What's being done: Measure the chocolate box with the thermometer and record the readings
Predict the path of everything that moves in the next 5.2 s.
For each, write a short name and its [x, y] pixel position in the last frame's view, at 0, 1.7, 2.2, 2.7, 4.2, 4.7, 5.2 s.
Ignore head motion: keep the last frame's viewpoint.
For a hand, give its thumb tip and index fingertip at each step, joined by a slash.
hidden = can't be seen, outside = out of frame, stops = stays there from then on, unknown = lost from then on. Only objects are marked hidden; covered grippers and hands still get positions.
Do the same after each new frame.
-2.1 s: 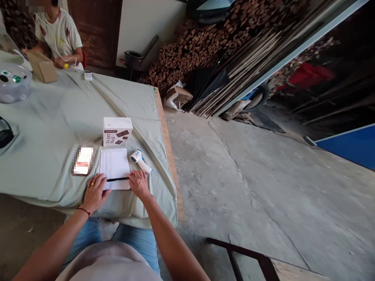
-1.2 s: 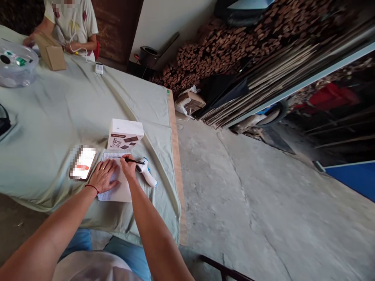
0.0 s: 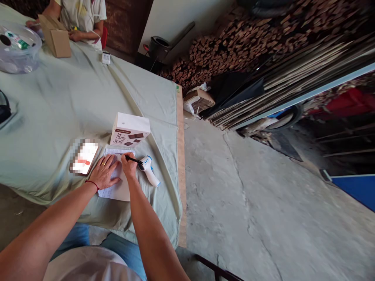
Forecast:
black pen: [132, 159] [114, 175] [114, 175] [114, 175] [114, 175] [115, 176] [118, 170]
white and blue infrared thermometer: [149, 171] [129, 169] [126, 171] [125, 169] [151, 171] [152, 177] [152, 177]
white chocolate box: [130, 130] hidden hidden [122, 141] [122, 144] [129, 135] [130, 134]
right hand: [123, 155]/[122, 156] [127, 167]/[124, 169] [123, 167]/[125, 164] [122, 167]/[126, 163] [146, 173]/[148, 168] [127, 172]/[122, 166] [127, 171]/[123, 168]

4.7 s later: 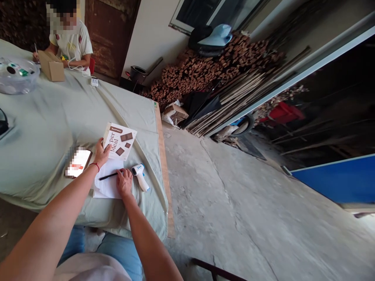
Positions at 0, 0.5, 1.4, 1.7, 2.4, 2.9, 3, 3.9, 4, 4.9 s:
black pen: [109, 176] [111, 171] [132, 165] [127, 162] [122, 162] stops
right hand: [120, 176]/[115, 171] [119, 175]/[115, 173] [126, 164]/[125, 164] [117, 160]/[117, 161] stops

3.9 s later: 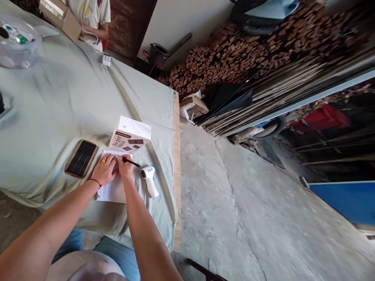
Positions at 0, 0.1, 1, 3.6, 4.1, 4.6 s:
black pen: [130, 162] [130, 162] [130, 162] [120, 178] stops
white and blue infrared thermometer: [150, 180] [150, 180] [150, 180] [136, 155] [132, 156] [131, 157]
right hand: [121, 156]/[120, 159] [121, 156]/[120, 159] [121, 156]/[121, 158] [133, 155]/[130, 154] [129, 156]/[131, 150] [128, 156]/[131, 152]

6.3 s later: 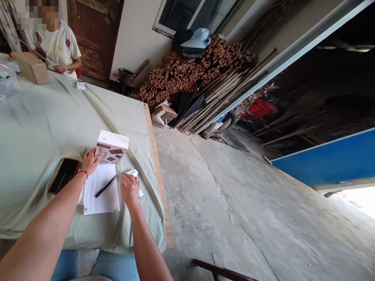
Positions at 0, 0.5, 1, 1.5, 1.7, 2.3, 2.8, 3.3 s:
black pen: [105, 186] [109, 176] [116, 167] [111, 168] stops
left hand: [99, 156]/[98, 151] [95, 169]/[96, 164] [98, 171]/[99, 166] stops
right hand: [122, 181]/[120, 176] [118, 179]/[116, 180] [106, 168]/[106, 168] [104, 171]/[103, 170] stops

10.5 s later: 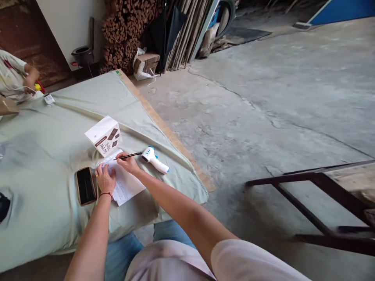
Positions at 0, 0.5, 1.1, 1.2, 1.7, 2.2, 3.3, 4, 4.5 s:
black pen: [128, 156] [124, 161] [124, 162] [124, 162] [125, 162] [125, 162] [126, 162] [126, 161] [124, 172]
right hand: [117, 160]/[116, 159] [115, 164]/[114, 164] [115, 164]/[114, 164] [116, 164]/[115, 164] [116, 164]/[115, 164] [117, 165]/[115, 165] [117, 164]/[116, 165] [118, 164]/[117, 164] [130, 165]/[125, 161]

